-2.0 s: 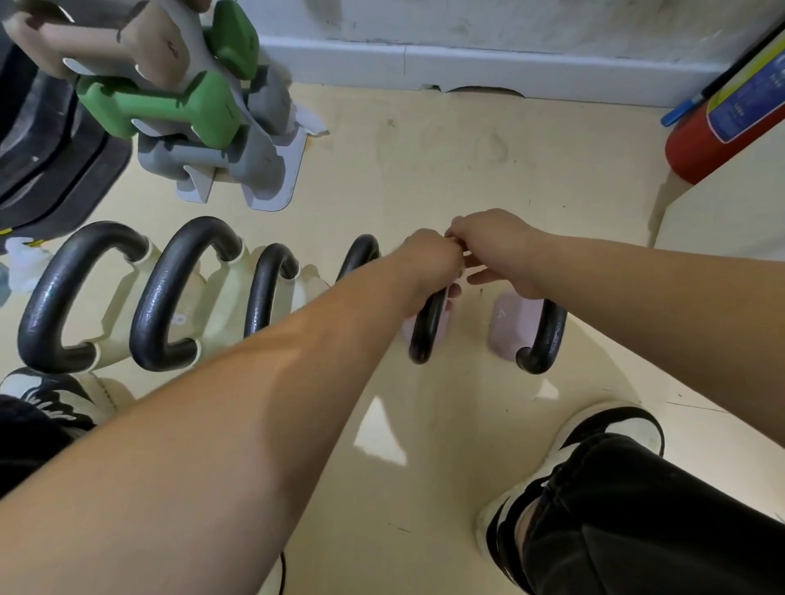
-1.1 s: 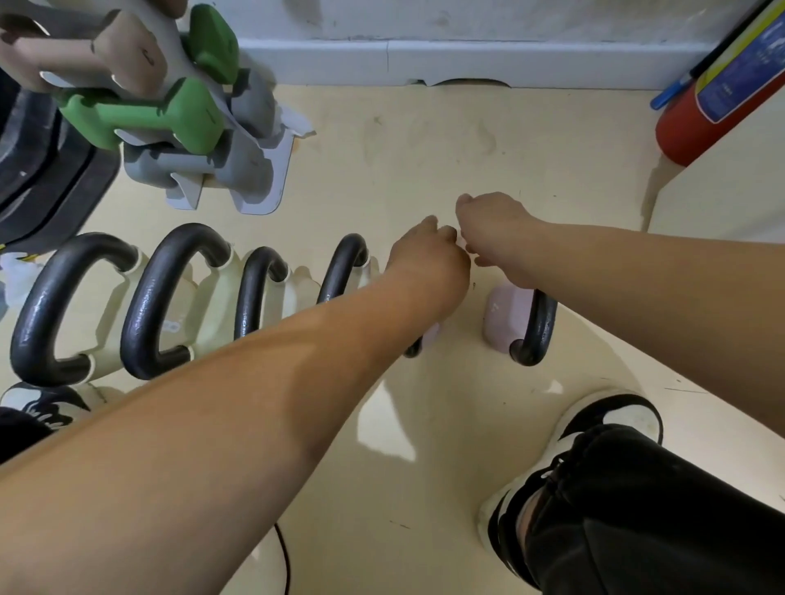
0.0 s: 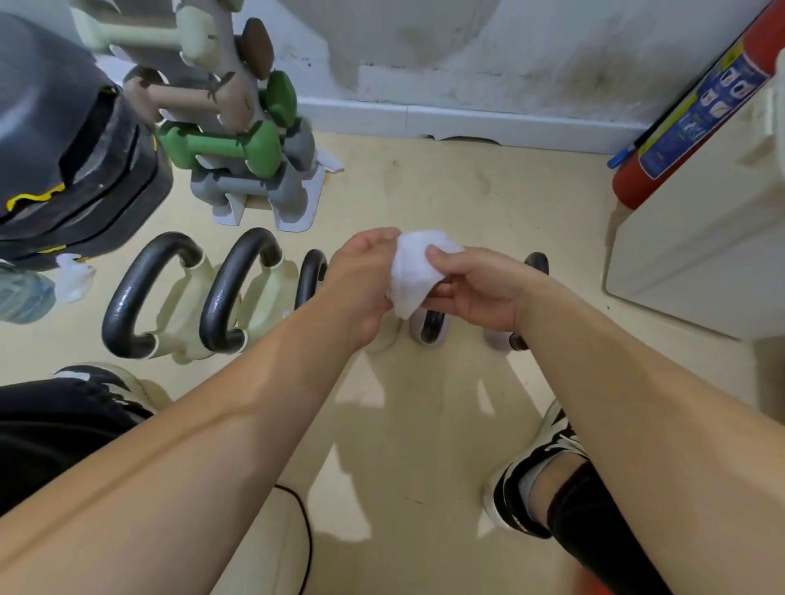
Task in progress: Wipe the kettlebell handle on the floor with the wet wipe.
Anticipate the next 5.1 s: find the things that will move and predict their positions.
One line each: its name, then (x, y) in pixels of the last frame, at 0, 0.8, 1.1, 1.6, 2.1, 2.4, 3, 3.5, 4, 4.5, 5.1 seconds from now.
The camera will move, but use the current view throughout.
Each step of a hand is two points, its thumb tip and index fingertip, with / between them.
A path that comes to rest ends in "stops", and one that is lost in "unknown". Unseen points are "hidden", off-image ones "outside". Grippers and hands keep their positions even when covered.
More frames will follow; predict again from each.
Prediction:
white wet wipe: (416, 267) (421, 270) (428, 307) (420, 306) (420, 281) (441, 301) (414, 301) (439, 301) (449, 275) (449, 244) (443, 259)
left hand: (396, 244)/(402, 241) (417, 335)/(432, 323) (405, 345)/(415, 336) (403, 348)/(416, 331) (392, 355)/(402, 342) (394, 360)/(407, 348) (390, 292)/(400, 292) (441, 299)/(451, 311) (448, 290)/(439, 267) (462, 245)/(454, 252) (420, 231)/(432, 235)
right hand: (431, 251)/(416, 261) (443, 269)/(426, 279) (440, 297)/(436, 287) (445, 294)/(436, 293) (458, 265)/(438, 272) (452, 299)/(435, 300) (436, 287)/(423, 295) (449, 263)/(452, 274) (448, 264)/(456, 273) (458, 279)/(451, 279) (460, 216)/(441, 240)

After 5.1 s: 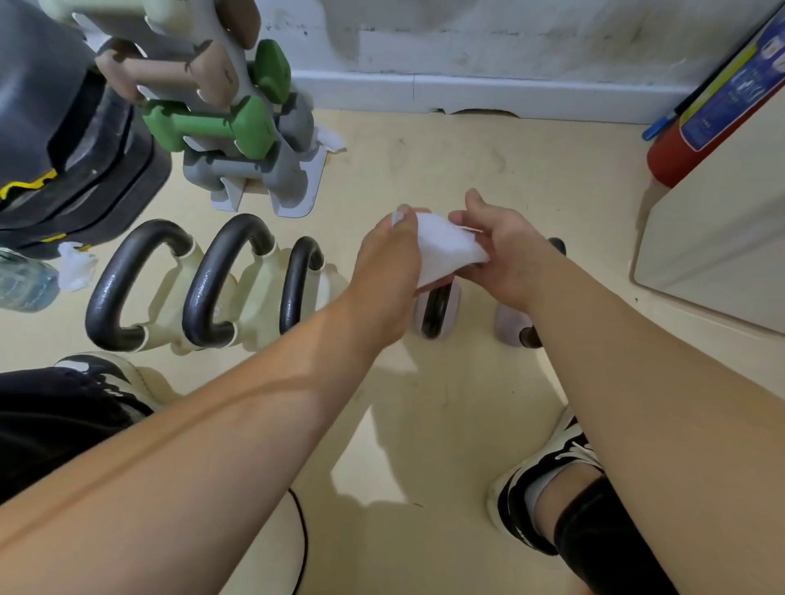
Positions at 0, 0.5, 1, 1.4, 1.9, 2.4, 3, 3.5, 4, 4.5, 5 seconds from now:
white wet wipe: (442, 247) (514, 198) (436, 278) (449, 219) (417, 290) (429, 297) (405, 317) (476, 297) (567, 237) (561, 238) hidden
left hand: (413, 215)/(429, 220) (425, 277)/(417, 264) (409, 320)/(410, 296) (405, 330)/(419, 310) (395, 351)/(412, 332) (399, 349)/(416, 331) (392, 287)/(418, 300) (474, 279)/(474, 275) (566, 258)/(577, 238) (566, 287)/(571, 238) (561, 348)/(569, 304)
right hand: (462, 197)/(442, 225) (498, 217)/(485, 225) (415, 332)/(406, 300) (443, 228)/(448, 230) (449, 274)/(430, 280) (448, 278)/(436, 283) (406, 293)/(403, 302) (560, 217)/(562, 245) (577, 245)/(561, 247) (591, 243)/(578, 248) (583, 262)/(569, 271)

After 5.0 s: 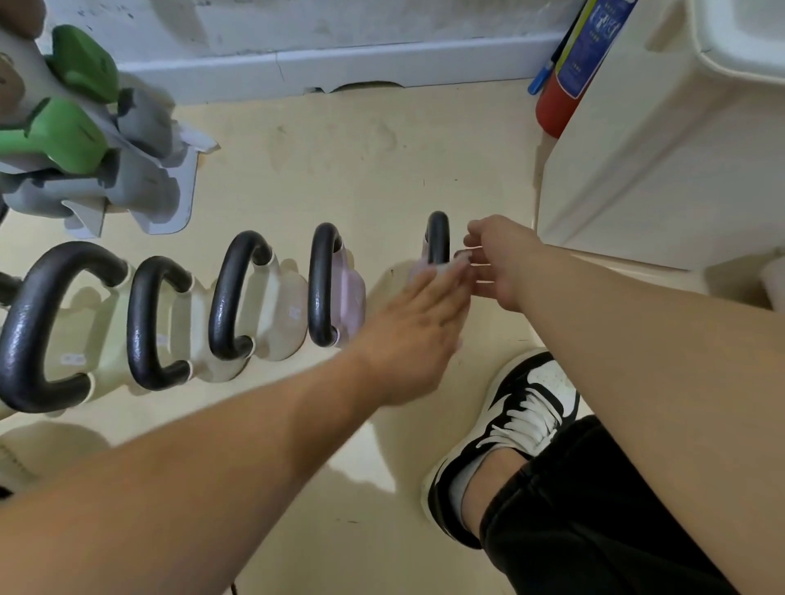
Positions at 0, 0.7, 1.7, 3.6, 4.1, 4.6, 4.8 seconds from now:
white wet wipe: hidden hidden (421, 234) (425, 203) (426, 224) (410, 222) (399, 254)
left hand: (456, 330)/(460, 281) (464, 333)/(463, 283) (396, 336)/(400, 288) (376, 310)/(385, 275) (393, 249)/(396, 224) (389, 206)/(401, 233) (384, 238)/(399, 235)
right hand: (469, 233)/(461, 244) (471, 236)/(448, 254) (434, 223)/(424, 231) (420, 228)/(418, 230) (420, 241)/(445, 214) (416, 177)/(405, 206) (404, 176)/(412, 229)

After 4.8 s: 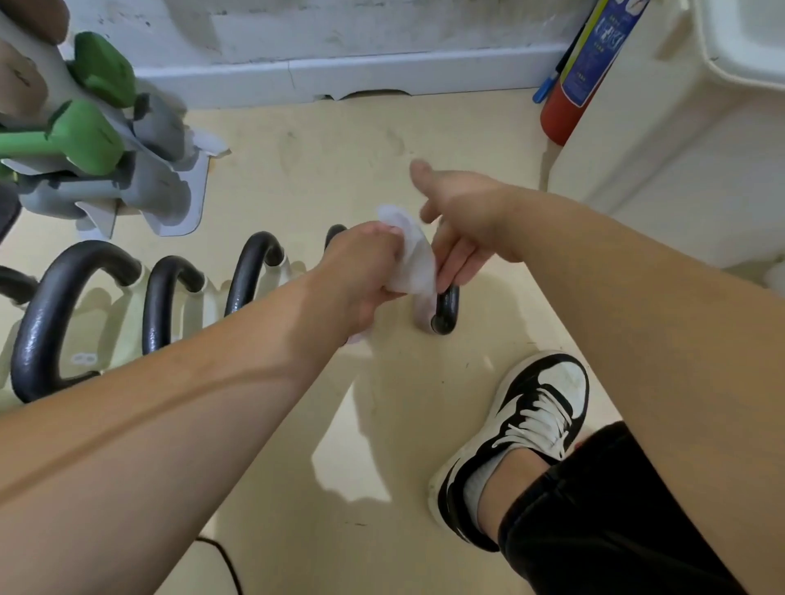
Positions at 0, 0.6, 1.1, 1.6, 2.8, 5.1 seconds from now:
white wet wipe: (411, 255) (448, 214) (473, 225) (452, 213) (428, 312) hidden
left hand: (397, 239)/(411, 237) (438, 220)/(448, 229) (457, 231)/(459, 241) (471, 258)/(467, 266) (410, 302)/(419, 290) (410, 267)/(407, 246)
right hand: (419, 178)/(425, 230) (456, 228)/(458, 234) (469, 258)/(452, 260) (488, 240)/(461, 260) (483, 253)/(476, 266) unknown

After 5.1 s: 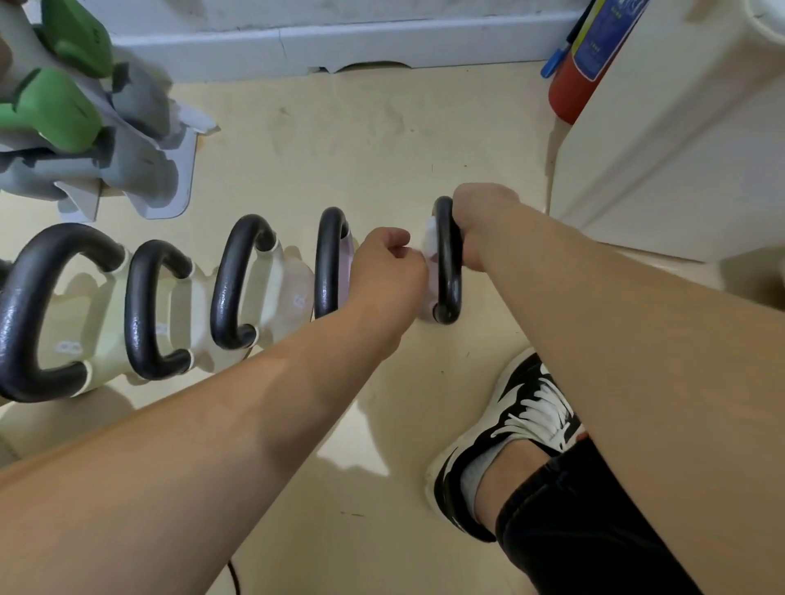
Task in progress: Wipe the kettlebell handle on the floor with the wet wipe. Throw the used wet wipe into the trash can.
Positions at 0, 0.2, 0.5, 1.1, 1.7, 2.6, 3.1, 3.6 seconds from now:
white wet wipe: hidden (432, 250) (426, 244) (411, 225) (383, 191) outside hidden hidden
white trash can swing lid: (768, 17) (768, 17) (768, 17) (768, 17) (768, 17) outside outside outside
left hand: (409, 253)/(406, 230) (414, 264)/(410, 241) (403, 287)/(406, 263) (387, 303)/(398, 283) (398, 165)/(403, 144) outside outside outside

